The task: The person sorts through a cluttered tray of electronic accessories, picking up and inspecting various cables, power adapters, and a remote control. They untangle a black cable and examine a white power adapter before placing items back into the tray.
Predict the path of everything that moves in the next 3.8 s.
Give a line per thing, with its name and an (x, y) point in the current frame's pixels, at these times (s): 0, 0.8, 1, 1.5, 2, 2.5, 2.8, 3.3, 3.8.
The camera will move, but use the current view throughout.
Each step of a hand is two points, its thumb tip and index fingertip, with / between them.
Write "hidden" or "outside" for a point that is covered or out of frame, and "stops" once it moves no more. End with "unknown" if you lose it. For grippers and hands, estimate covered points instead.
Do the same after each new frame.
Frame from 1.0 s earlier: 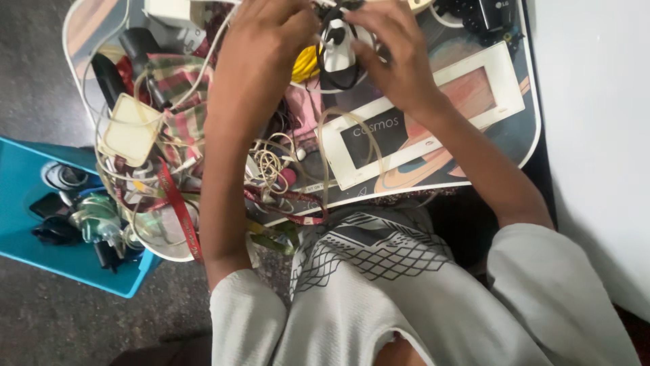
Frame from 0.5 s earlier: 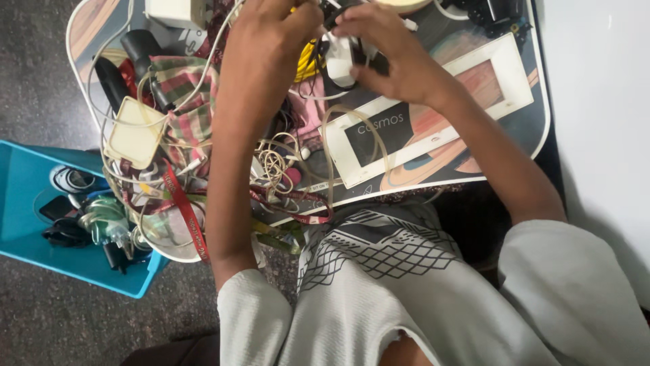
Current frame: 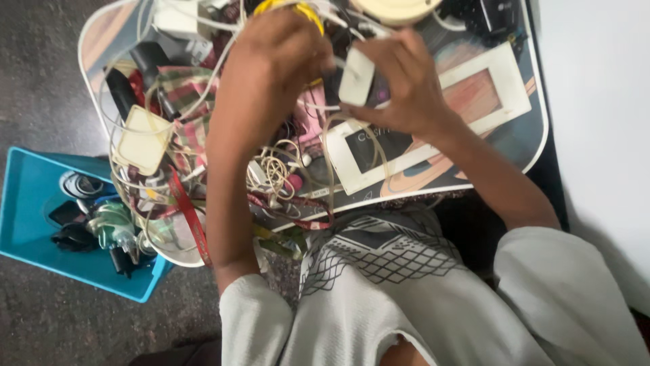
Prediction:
white power adapter with cable: (356, 76) (383, 27) (347, 98) (276, 72) (172, 55) (270, 59) (230, 150) (310, 145) (220, 44)
black cable: (324, 64) (294, 118) stops
left hand: (330, 67)/(325, 54) (259, 65)/(157, 29) (337, 103)/(306, 23) (230, 31)/(263, 6) (123, 74)/outside (241, 116)/(211, 43) (169, 170)/(197, 68) (334, 173)/(294, 103) (259, 74)/(156, 57)
right hand: (341, 108)/(359, 49) (375, 96)/outside (366, 122)/(330, 52) (299, 79)/outside (264, 107)/(236, 70) (364, 102)/(341, 73) (308, 188)/(298, 163) (381, 90)/(381, 64) (306, 120)/(300, 96)

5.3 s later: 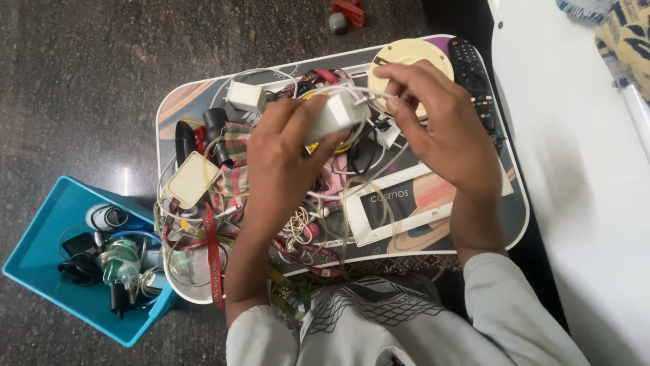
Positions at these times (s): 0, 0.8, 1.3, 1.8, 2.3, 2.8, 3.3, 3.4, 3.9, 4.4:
white power adapter with cable: (335, 115) (267, 69) (351, 144) (369, 193) (293, 99) (288, 96) (331, 157) (328, 162) (293, 85) (273, 65)
left hand: (343, 135)/(323, 98) (271, 85)/(238, 70) (318, 151)/(326, 122) (369, 205)/(365, 164) (307, 108)/(271, 94) (273, 110)/(269, 92) (339, 169)/(327, 129) (336, 171)/(325, 130) (303, 97)/(275, 72) (251, 70)/(254, 59)
right hand: (386, 105)/(378, 75) (324, 131)/(318, 104) (355, 167)/(336, 142) (366, 167)/(358, 150) (357, 123)/(353, 104) (326, 156)/(317, 155) (360, 137)/(361, 118) (359, 136)/(365, 118) (332, 108)/(319, 78) (304, 129)/(306, 133)

